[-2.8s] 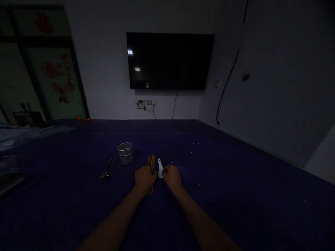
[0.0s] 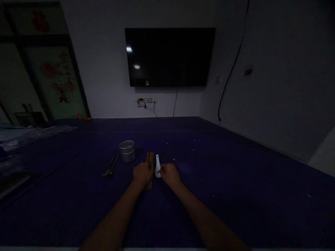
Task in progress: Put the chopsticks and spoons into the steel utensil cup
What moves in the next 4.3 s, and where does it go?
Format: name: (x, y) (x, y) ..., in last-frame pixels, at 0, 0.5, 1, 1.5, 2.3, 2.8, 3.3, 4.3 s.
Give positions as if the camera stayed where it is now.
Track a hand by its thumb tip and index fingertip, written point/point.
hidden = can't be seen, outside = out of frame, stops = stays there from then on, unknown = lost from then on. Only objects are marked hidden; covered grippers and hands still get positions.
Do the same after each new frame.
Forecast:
metal spoon: (109, 167) (109, 167) (109, 167) (112, 162) (152, 151) (161, 155) (167, 163) (166, 164)
left hand: (153, 165)/(148, 164) (123, 149)/(121, 150) (112, 163)/(109, 163) (110, 165)/(110, 165) (151, 151)/(150, 150) (153, 155)/(153, 155) (114, 161)/(109, 159) unknown
right hand: (161, 169)/(159, 171) (161, 170)/(159, 170) (161, 168)/(159, 169) (163, 168)/(161, 167) (158, 161)/(157, 157) (164, 161)/(160, 161) (170, 168)/(167, 169) (168, 168)/(167, 170)

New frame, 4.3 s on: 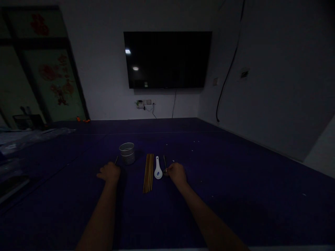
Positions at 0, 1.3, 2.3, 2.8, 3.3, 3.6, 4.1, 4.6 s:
metal spoon: hidden (108, 154) (176, 151) (174, 153) (176, 155) (172, 160) (172, 163) (171, 163)
right hand: (168, 170)/(167, 172) (167, 168)/(167, 170) (172, 153)/(166, 160) (170, 154)/(166, 155) (172, 159)/(169, 160) (173, 165)/(171, 165) (172, 167)/(172, 169) (171, 168)/(172, 170)

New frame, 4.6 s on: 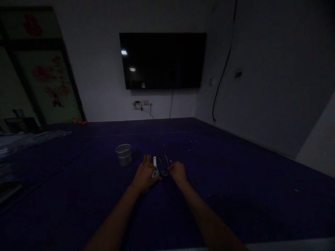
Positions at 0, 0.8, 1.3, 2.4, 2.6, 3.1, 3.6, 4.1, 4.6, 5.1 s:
steel utensil cup: (124, 155) (124, 155) (124, 155) (124, 155) (124, 155) (124, 155) (124, 154) (124, 154) (148, 151) (183, 148)
left hand: (160, 180)/(157, 173) (162, 179)/(160, 173) (162, 178)/(164, 181) (161, 177)/(161, 181) (161, 177)/(162, 181) (166, 182)/(163, 177) (133, 153)/(116, 150) (131, 158)/(111, 153) (150, 160)/(136, 146) (152, 161)/(147, 153)
right hand: (169, 168)/(169, 170) (168, 170)/(170, 170) (168, 170)/(169, 170) (168, 170)/(169, 171) (168, 170)/(168, 171) (168, 170)/(168, 171) (170, 166)/(170, 160) (171, 164)/(170, 158) (159, 161)/(163, 151) (173, 152)/(183, 146)

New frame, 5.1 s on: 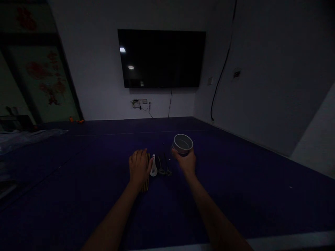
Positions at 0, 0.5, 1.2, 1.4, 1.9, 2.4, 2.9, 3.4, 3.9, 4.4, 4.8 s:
steel utensil cup: (183, 146) (180, 153) stops
pair of wooden chopsticks: (143, 185) (143, 185) (143, 185) (143, 185) (143, 185) (142, 172) (141, 172) stops
left hand: (151, 160)/(147, 151) (144, 163)/(141, 166) (143, 165)/(140, 168) (143, 166)/(140, 168) (144, 166)/(141, 169) (143, 165)/(140, 169) (143, 165)/(139, 168) (142, 167)/(139, 169) stops
right hand: (173, 150)/(183, 144) (173, 155)/(183, 152) (172, 153)/(193, 144) (173, 152)/(183, 141) (151, 174)/(147, 175) (151, 175)/(148, 175) (152, 172)/(149, 174) stops

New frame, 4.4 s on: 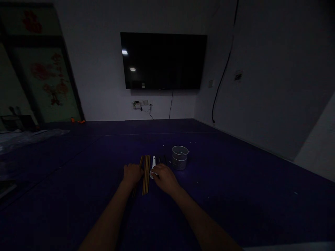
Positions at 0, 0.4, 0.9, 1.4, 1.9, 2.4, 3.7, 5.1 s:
pair of wooden chopsticks: (138, 175) (138, 175) (137, 175) (131, 163) (151, 162) (176, 154) (192, 148) (187, 143)
left hand: (141, 170)/(138, 171) (140, 170)/(136, 171) (139, 170)/(136, 170) (134, 162)/(132, 163) (153, 165)/(151, 164) (155, 167)/(153, 166) (154, 166)/(150, 164) (143, 162)/(143, 163)
right hand: (152, 174)/(150, 175) (152, 173)/(150, 175) (153, 173)/(150, 174) (153, 172)/(150, 172) (158, 159)/(154, 164) (179, 149)/(171, 152) (190, 147)/(188, 148) (185, 137)/(185, 137)

